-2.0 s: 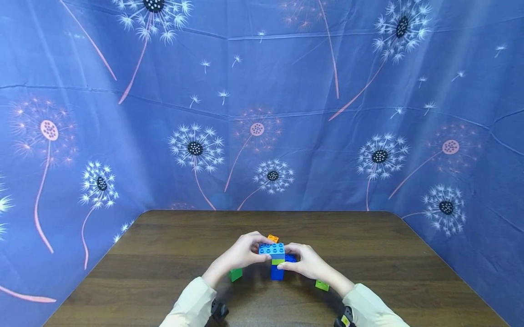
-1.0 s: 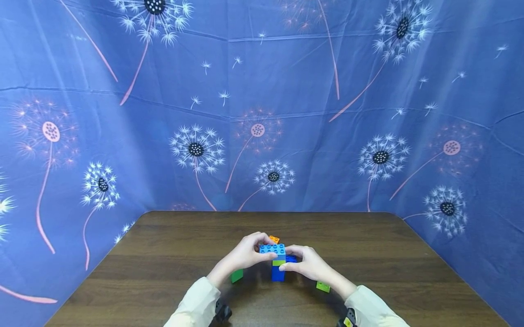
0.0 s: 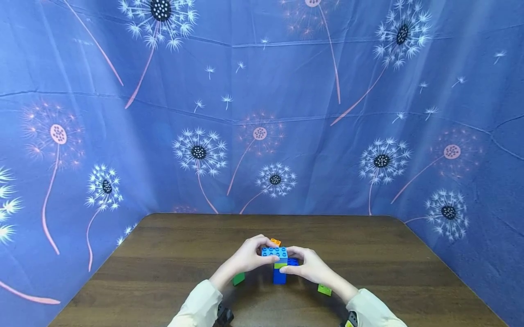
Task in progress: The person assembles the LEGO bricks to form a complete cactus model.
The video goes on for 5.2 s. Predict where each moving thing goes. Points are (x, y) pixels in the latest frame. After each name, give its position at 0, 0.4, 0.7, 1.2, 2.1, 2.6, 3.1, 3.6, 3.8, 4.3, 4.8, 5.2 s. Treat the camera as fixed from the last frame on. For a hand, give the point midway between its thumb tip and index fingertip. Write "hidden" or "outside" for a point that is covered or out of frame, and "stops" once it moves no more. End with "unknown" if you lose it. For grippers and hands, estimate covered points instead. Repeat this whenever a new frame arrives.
green square brick: (239, 279) (239, 279) (239, 279) (239, 279) (239, 279) (238, 270) (240, 252) (246, 242) (247, 240) (256, 239) (260, 242) (262, 243)
left hand: (283, 256) (283, 256) (281, 256) (276, 256) (248, 267) (242, 275) (249, 256) (251, 243) (254, 240) (263, 239) (267, 243) (270, 243)

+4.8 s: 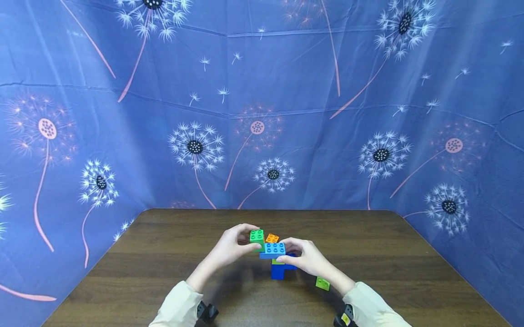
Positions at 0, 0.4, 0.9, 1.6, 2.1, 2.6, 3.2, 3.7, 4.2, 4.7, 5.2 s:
left hand: (265, 240) (267, 240) (268, 240) (268, 242) (268, 244) (269, 246) (275, 250) (274, 254) stops
right hand: (282, 254) (283, 254) (282, 254) (283, 255) (283, 255) (283, 255) (281, 255) (280, 257) (286, 258) (298, 257) (308, 266)

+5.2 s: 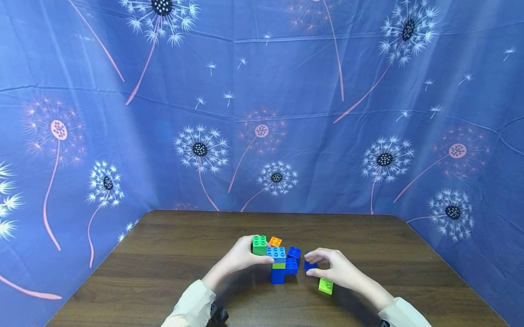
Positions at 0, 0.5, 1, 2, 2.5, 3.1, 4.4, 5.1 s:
lime green flat brick: (326, 286) (326, 286) (326, 286) (326, 283) (326, 274) (314, 266) (296, 263) (296, 264)
right hand: (312, 268) (323, 278) (329, 285) (329, 288) (329, 278) (317, 269) (299, 266) (298, 269)

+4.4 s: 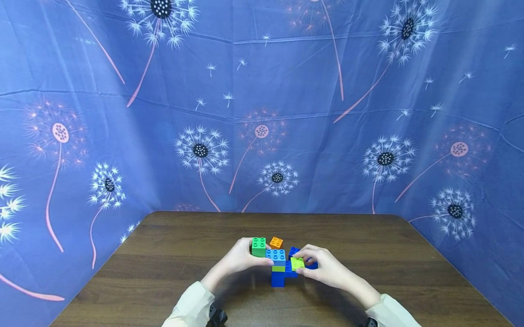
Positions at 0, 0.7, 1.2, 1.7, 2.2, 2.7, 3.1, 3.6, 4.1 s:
right hand: (300, 266) (299, 269) (299, 269) (299, 271) (299, 271) (305, 264) (309, 255) (313, 253) (316, 257)

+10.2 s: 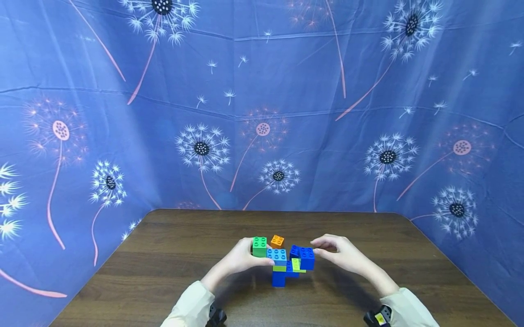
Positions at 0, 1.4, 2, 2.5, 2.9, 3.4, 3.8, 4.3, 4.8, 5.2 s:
dark blue square brick: (296, 252) (296, 252) (297, 250) (301, 245) (302, 240) (301, 238) (298, 238) (292, 236) (287, 242) (284, 245)
right hand: (319, 251) (303, 251) (304, 253) (308, 246) (307, 241) (305, 237) (301, 236) (296, 235) (291, 240) (287, 243)

